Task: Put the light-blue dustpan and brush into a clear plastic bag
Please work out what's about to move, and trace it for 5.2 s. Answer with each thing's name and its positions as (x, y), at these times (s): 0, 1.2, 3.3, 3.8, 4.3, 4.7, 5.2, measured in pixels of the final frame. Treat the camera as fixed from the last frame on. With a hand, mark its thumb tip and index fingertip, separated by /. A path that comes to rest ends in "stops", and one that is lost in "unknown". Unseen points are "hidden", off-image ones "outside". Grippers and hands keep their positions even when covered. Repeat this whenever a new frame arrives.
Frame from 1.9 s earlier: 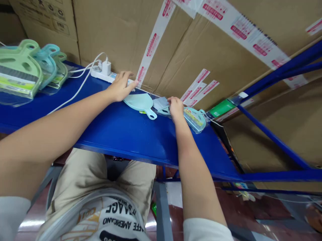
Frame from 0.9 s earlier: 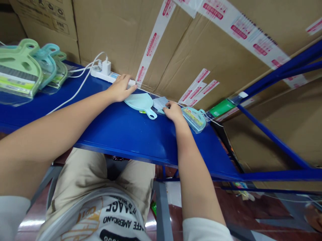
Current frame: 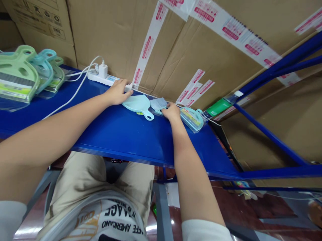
light-blue hand brush: (159, 106) (158, 105) (143, 91) (144, 91) (143, 92) (145, 91) (149, 88)
left hand: (133, 92)/(132, 85) (132, 93)/(131, 86) (121, 82)/(124, 87) (125, 83)/(129, 89) (136, 100)/(134, 102) (127, 92)/(130, 93) (135, 94)/(135, 97)
right hand: (162, 111)/(163, 107) (161, 111)/(162, 112) (151, 99)/(152, 102) (149, 99)/(150, 102) (148, 100)/(150, 103) (149, 100)/(150, 102) (153, 99)/(153, 101)

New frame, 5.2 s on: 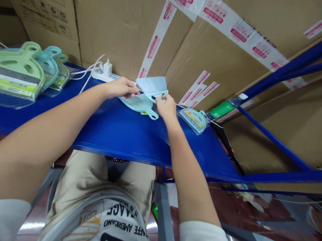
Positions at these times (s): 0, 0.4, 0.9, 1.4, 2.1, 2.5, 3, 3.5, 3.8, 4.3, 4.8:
light-blue dustpan: (138, 103) (138, 103) (138, 103) (139, 104) (141, 102) (138, 94) (138, 93) (137, 85) (137, 83) (136, 82) (131, 72)
light-blue hand brush: (153, 88) (154, 89) (140, 98) (141, 99) (143, 98) (138, 91) (139, 91) (137, 83) (138, 81) (138, 80) (132, 72)
clear plastic bag: (175, 113) (175, 113) (175, 113) (175, 113) (175, 113) (175, 113) (175, 113) (175, 113) (175, 113) (175, 113) (157, 105)
left hand: (140, 93)/(139, 97) (136, 88)/(135, 91) (132, 86)/(130, 86) (135, 98)/(130, 92) (136, 97)/(132, 96) (131, 76)/(132, 85) (134, 86)/(137, 89) (133, 77)/(136, 82) (132, 76)/(132, 80) (135, 74)/(133, 78) (125, 67)/(127, 68)
right hand: (157, 99)/(157, 101) (157, 99)/(157, 101) (145, 105)/(146, 105) (144, 106)/(144, 107) (147, 104)/(149, 113) (145, 100)/(151, 106) (144, 102)/(150, 106) (153, 92)/(153, 93) (158, 93)/(157, 93) (161, 90)/(160, 94) (155, 109)/(156, 104)

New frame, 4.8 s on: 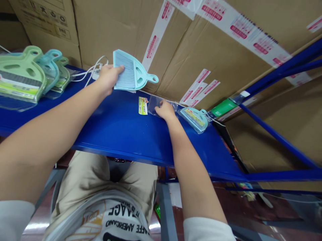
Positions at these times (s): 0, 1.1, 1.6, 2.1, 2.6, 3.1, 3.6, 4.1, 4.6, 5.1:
light-blue dustpan: (130, 72) (133, 78) (138, 88) (139, 86) (142, 89) (140, 84) (139, 83) (139, 84) (140, 85) (143, 85)
light-blue hand brush: (132, 72) (135, 78) (140, 88) (141, 86) (144, 89) (142, 84) (141, 83) (142, 84) (142, 85) (145, 84)
clear plastic bag: (157, 105) (156, 105) (158, 98) (162, 97) (164, 94) (159, 96) (157, 94) (156, 93) (155, 93) (154, 90)
left hand: (125, 68)/(127, 69) (130, 75)/(130, 75) (136, 84)/(136, 83) (137, 81)/(137, 82) (140, 85)/(142, 84) (136, 80)/(137, 80) (135, 77)/(134, 77) (134, 78)/(135, 78) (134, 79)/(136, 79) (136, 78)/(140, 82)
right hand: (155, 108)/(157, 104) (158, 108)/(156, 105) (159, 99)/(157, 97) (153, 100)/(151, 100) (149, 99)/(148, 100) (171, 95)/(171, 93) (168, 98)/(167, 95) (166, 94)/(167, 93) (163, 94)/(167, 93) (165, 95)/(170, 94)

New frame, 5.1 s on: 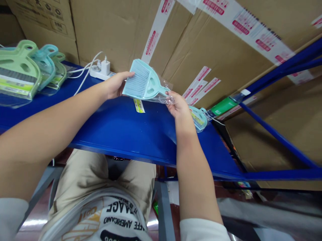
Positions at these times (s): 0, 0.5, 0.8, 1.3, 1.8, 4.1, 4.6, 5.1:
light-blue dustpan: (142, 82) (145, 82) (150, 84) (150, 86) (147, 85) hidden (168, 108) (164, 108)
light-blue hand brush: (144, 82) (147, 82) (151, 84) (152, 86) (150, 85) hidden (169, 107) (164, 108)
clear plastic bag: (152, 87) (150, 86) (146, 83) (146, 85) (144, 85) hidden (165, 109) (162, 109)
yellow-green label card: (139, 105) (139, 105) (139, 105) (139, 105) (139, 105) (138, 104) (138, 104) (137, 97)
left hand: (135, 75)/(138, 79) (132, 74)/(133, 77) (129, 74)/(125, 72) (134, 80)/(129, 79) (132, 68)/(127, 78) (140, 112)/(142, 100) (141, 112)/(147, 98) (141, 99)/(144, 86)
right hand: (164, 93)/(169, 92) (167, 91)/(168, 91) (172, 93)/(173, 91) (172, 93)/(174, 92) (170, 89)/(172, 91) unknown

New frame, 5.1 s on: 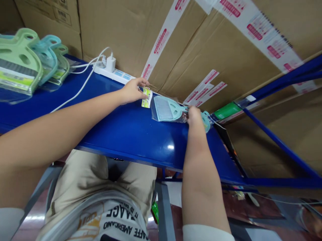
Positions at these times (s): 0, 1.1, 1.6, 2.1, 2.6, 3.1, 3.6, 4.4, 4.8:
clear plastic bag: (166, 110) (155, 109) (157, 111) (161, 116) (159, 116) (163, 114) stops
yellow-green label card: (147, 98) (143, 103) (148, 103) (157, 113) (156, 110) (158, 109) (158, 110) (162, 111) (161, 112)
left hand: (147, 99)/(150, 86) (142, 105)/(145, 88) (148, 102)/(151, 96) (157, 113)/(159, 107) (152, 112)/(156, 104) (155, 113)/(155, 103) (154, 115)/(156, 106) (154, 116)/(158, 108) (152, 115)/(157, 108)
right hand: (185, 108)/(185, 107) (159, 109)/(159, 110) (161, 108)/(161, 109) (160, 107)/(162, 109) (157, 107)/(159, 109) (175, 104)/(174, 106) (180, 113)/(177, 114) (202, 139)/(190, 138) (142, 165)/(137, 170)

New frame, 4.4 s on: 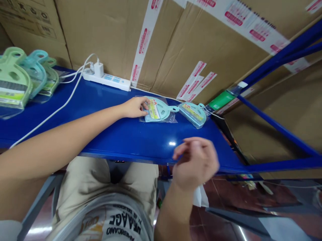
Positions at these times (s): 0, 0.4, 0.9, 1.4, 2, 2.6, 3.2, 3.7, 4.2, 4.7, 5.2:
light-blue dustpan: (158, 111) (158, 111) (158, 111) (158, 111) (158, 111) (156, 114) (159, 119) (178, 117) (189, 116) (180, 112) (180, 112)
light-blue hand brush: (159, 110) (159, 110) (159, 110) (159, 110) (159, 110) (158, 114) (161, 119) (179, 116) (191, 115) (180, 109) (181, 111)
clear plastic bag: (157, 112) (155, 114) (154, 114) (154, 111) (155, 112) (153, 114) (155, 119) (174, 117) (186, 117) (177, 115) (176, 114)
yellow-green label card: (153, 110) (153, 111) (152, 112) (153, 110) (153, 110) (153, 114) (154, 118) (174, 116) (187, 116) hidden hidden
left hand: (146, 116)/(150, 108) (144, 115)/(149, 107) (142, 113)/(149, 106) (140, 111)/(138, 102) (136, 112)/(143, 113) (135, 112)/(139, 114) (138, 113)/(143, 113) (136, 111)/(139, 109) stops
right hand: (188, 132)/(178, 133) (135, 165)/(130, 170) (125, 194)/(119, 197) (163, 129)/(162, 132) (178, 128)/(177, 129) (170, 127)/(166, 130) (178, 125)/(179, 126) (191, 109)/(193, 109) (202, 105)/(201, 103) (173, 110)/(178, 104) (175, 114)/(174, 111)

